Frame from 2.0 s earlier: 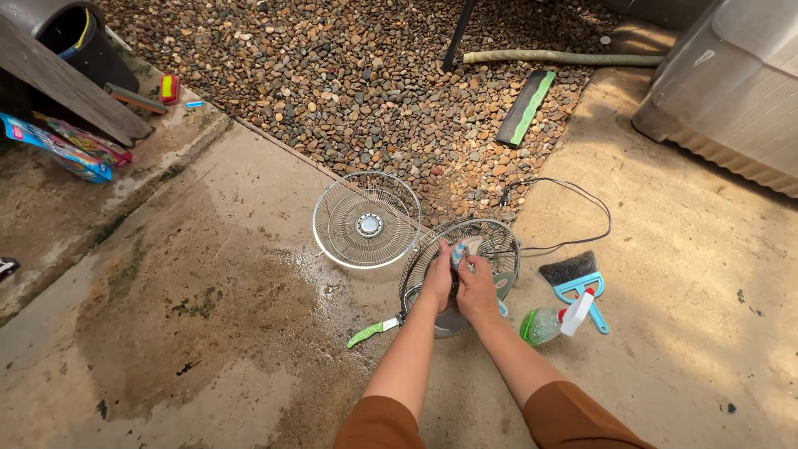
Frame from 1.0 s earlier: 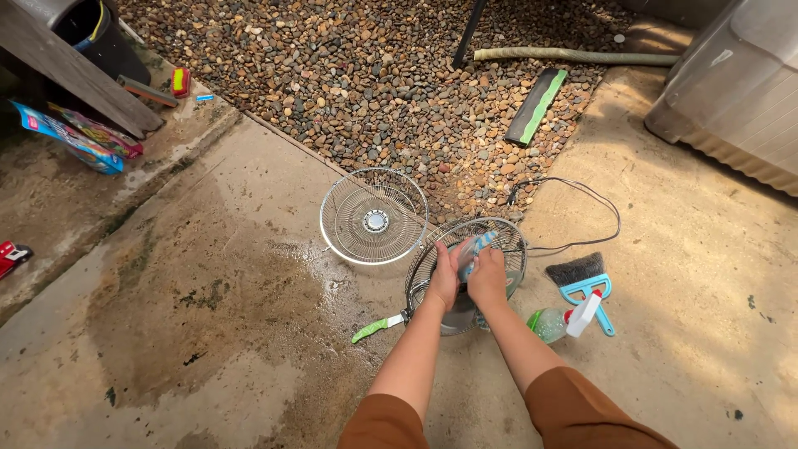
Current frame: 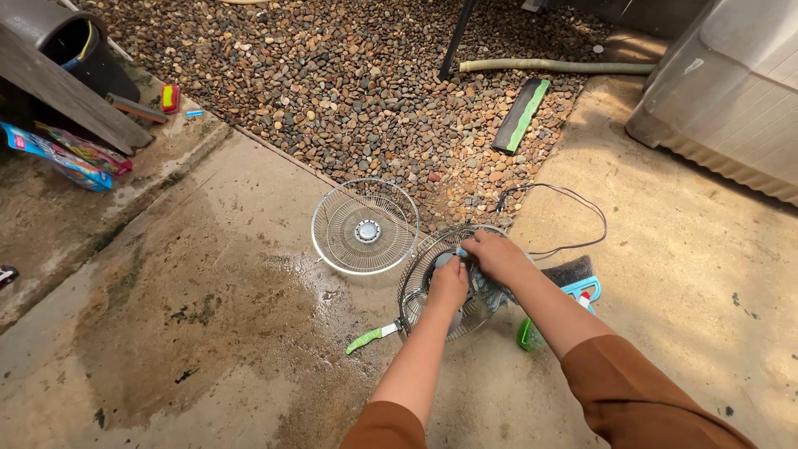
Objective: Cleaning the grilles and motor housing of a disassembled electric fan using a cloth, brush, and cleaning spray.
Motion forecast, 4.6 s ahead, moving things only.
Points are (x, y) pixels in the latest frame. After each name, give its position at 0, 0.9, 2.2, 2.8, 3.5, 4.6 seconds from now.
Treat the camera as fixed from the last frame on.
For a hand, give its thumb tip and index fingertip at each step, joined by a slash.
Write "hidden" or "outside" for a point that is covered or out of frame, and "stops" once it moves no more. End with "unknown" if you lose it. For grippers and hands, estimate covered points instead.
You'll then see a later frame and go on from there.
metal electric fan body: (455, 281) (458, 278) (458, 283) (460, 282) (465, 286) (519, 319)
blue and white zigzag cloth: (486, 282) (479, 277) (469, 300) (471, 314) (509, 308) (543, 353)
left hand: (464, 265)/(465, 258) (459, 266)/(460, 267) (460, 272)/(453, 270) (455, 273)/(425, 235) (434, 256)/(429, 237) (513, 352)/(488, 304)
right hand: (473, 257)/(465, 250) (484, 241)/(478, 245) (470, 320)/(471, 303) (481, 326)/(474, 300) (541, 307)/(530, 287) (561, 303)/(554, 302)

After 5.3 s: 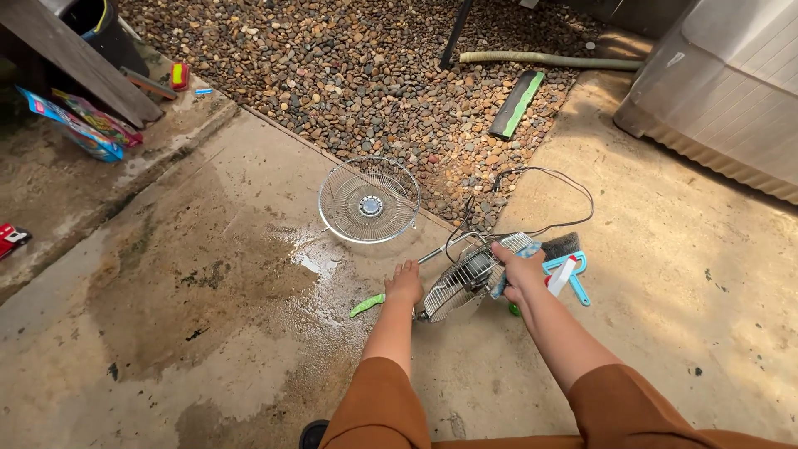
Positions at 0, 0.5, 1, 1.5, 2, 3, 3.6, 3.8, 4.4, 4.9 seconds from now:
metal electric fan body: (471, 274) (468, 269) (459, 252) (452, 247) (464, 237) (469, 223) stops
blue and white zigzag cloth: (514, 267) (510, 257) (508, 243) (593, 208) (578, 212) (605, 171) (581, 167) (587, 167) (605, 165) (621, 164)
spray bottle of green cleaner: (547, 284) (547, 284) (547, 284) (547, 284) (547, 284) (604, 196) (569, 192) (573, 192) (583, 195) (581, 199)
left hand: (412, 282)/(413, 259) (398, 283)/(407, 270) (396, 286)/(404, 265) (405, 234)/(405, 241) (489, 235)/(468, 199) (482, 225)/(466, 193) stops
right hand: (494, 242)/(523, 242) (491, 246)/(514, 238) (496, 237)/(508, 231) (611, 200)/(615, 189) (580, 214)/(586, 203) (615, 176)/(612, 168) (592, 181)/(583, 160) (599, 176)/(593, 156) (600, 182)/(611, 155) (621, 165)/(639, 153)

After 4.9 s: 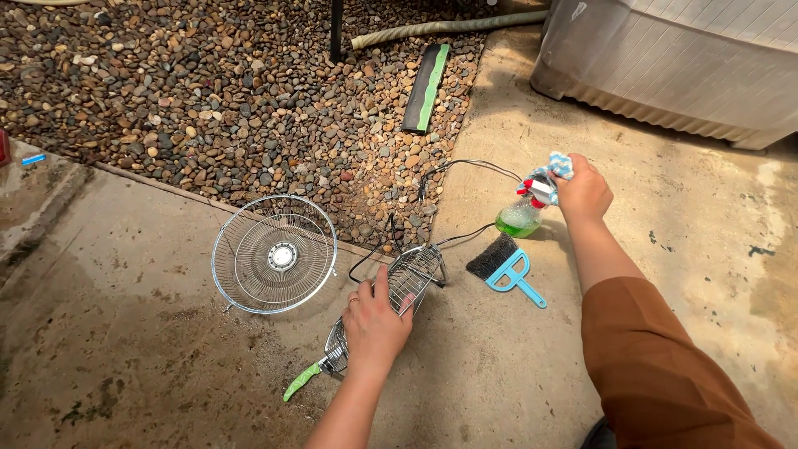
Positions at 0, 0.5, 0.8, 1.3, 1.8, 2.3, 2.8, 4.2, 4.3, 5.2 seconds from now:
metal electric fan body: (393, 297) (392, 298) (392, 298) (388, 302) (382, 307) (373, 313) (387, 296) (409, 339) (407, 341) (402, 347)
blue and white zigzag cloth: (552, 172) (552, 196) stops
blue hand brush with black bristles: (507, 269) (507, 269) (507, 269) (503, 277) (466, 245) (550, 285) (537, 326) (503, 332) (482, 328) (449, 340)
left hand: (409, 300)/(380, 268) (408, 301)/(379, 269) (409, 300)/(379, 268) (411, 302)/(378, 266) (425, 307)/(373, 263) (426, 286)/(438, 289) (371, 309)/(380, 287) (359, 283)/(372, 286) (365, 297)/(375, 295) (375, 326)/(383, 317)
right hand: (553, 178)/(569, 159) (507, 226)/(523, 186) (505, 239)/(506, 229) (515, 289)/(516, 285) (485, 263)/(479, 259) (558, 347)/(564, 319) (543, 408)/(550, 371) (551, 348)/(547, 322) (534, 343)/(526, 324) (457, 378)/(457, 350)

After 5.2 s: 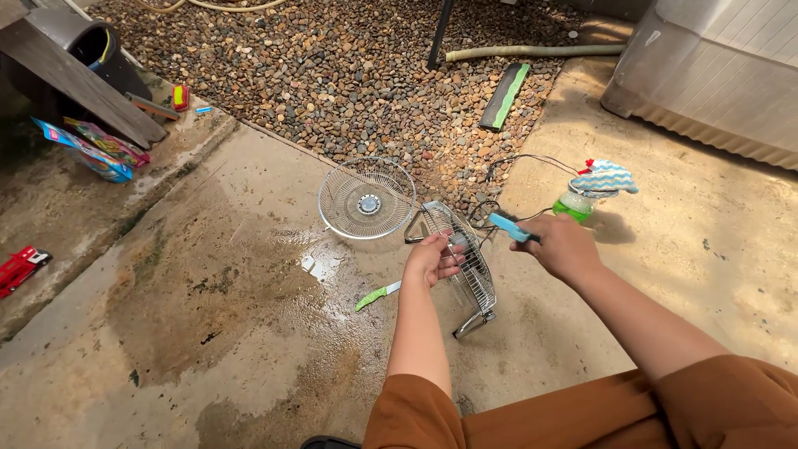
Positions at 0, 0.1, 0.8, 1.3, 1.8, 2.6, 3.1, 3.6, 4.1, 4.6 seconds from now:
blue hand brush with black bristles: (509, 227) (509, 226) (549, 231) (544, 262) (531, 220) (507, 233) (515, 233) (529, 220) (503, 263) (532, 246)
left hand: (445, 236)/(452, 233) (446, 236)/(453, 233) (447, 238)/(454, 234) (450, 238)/(452, 242) (449, 239)/(456, 239) (448, 239)/(454, 242) (447, 237)/(459, 233) (442, 240)/(453, 237) (442, 235)/(463, 244) (445, 234)/(476, 262)
right hand: (512, 248)/(514, 231) (521, 244)/(524, 229) (546, 220)/(554, 204) (532, 250)/(554, 246) (519, 228)/(531, 217) (514, 234)/(527, 224) (509, 236)/(529, 220) (523, 224)/(537, 214) (515, 258)/(523, 249) (525, 254)/(545, 233)

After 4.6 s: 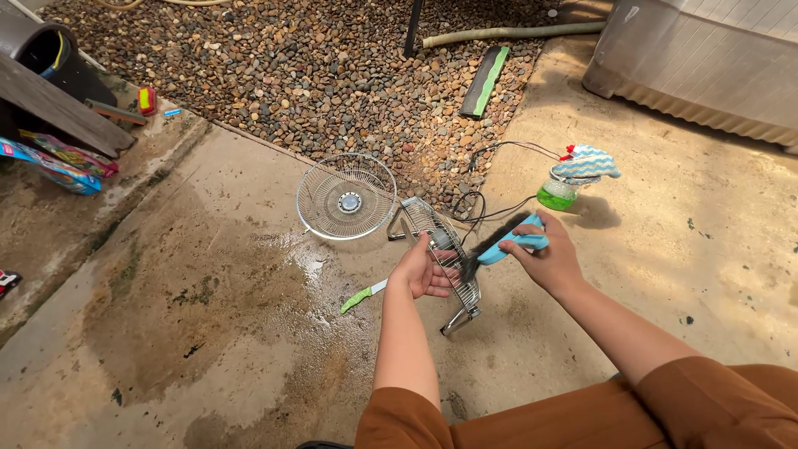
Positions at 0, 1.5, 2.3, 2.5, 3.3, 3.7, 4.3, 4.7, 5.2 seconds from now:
metal electric fan body: (446, 257) (437, 242) (439, 226) (437, 225) (439, 222) stops
blue hand brush with black bristles: (509, 239) (489, 246) (495, 215) (509, 198) (509, 199) (507, 205) (494, 233) (520, 230) (509, 221)
left hand: (423, 230)/(456, 256) (439, 220)/(450, 243) (441, 190)/(450, 210) (439, 191)/(452, 211) (443, 184)/(453, 205) (442, 182)/(447, 205) (443, 181)/(449, 205) stops
right hand: (503, 248)/(521, 225) (502, 245)/(508, 237) (514, 211)/(521, 208) (532, 194)/(535, 194) (528, 195)/(534, 191) (527, 199)/(535, 196) (507, 221)/(516, 219) (524, 216)/(542, 210) (520, 205)/(534, 206)

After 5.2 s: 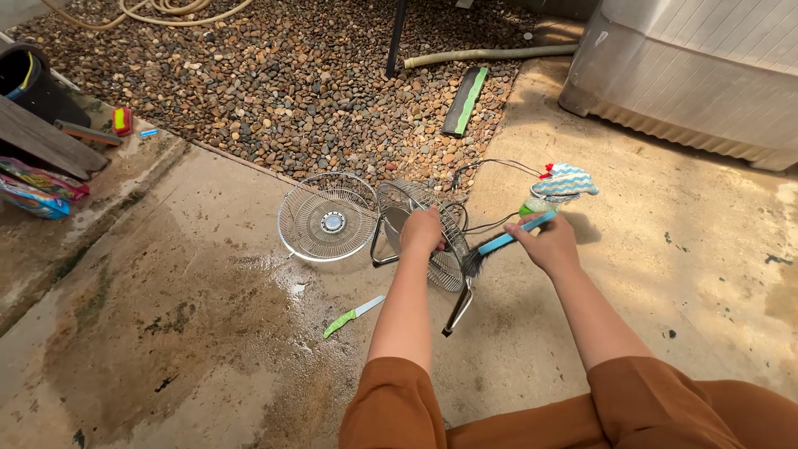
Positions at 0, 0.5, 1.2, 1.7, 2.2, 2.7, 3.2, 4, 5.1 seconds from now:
metal electric fan body: (429, 242) (423, 236) (424, 236) (429, 232) (440, 228) (443, 231) (436, 227) stops
blue hand brush with black bristles: (496, 243) (491, 234) (503, 219) (489, 224) (484, 217) (482, 222) (469, 232) (486, 235) (491, 224)
left hand: (433, 204)/(440, 232) (424, 198)/(427, 227) (424, 197)/(428, 227) (429, 201)/(426, 225) (433, 198)/(423, 202) (433, 202)/(425, 207) (425, 198)/(421, 210) (422, 195)/(414, 205) (421, 186)/(418, 199)
right hand: (506, 227)/(520, 227) (506, 223)/(507, 220) (525, 210)/(523, 212) (511, 207)/(507, 209) (510, 202)/(502, 210) (497, 203)/(492, 210) (488, 216)/(485, 221) (499, 216)/(493, 219) (495, 220)/(494, 222)

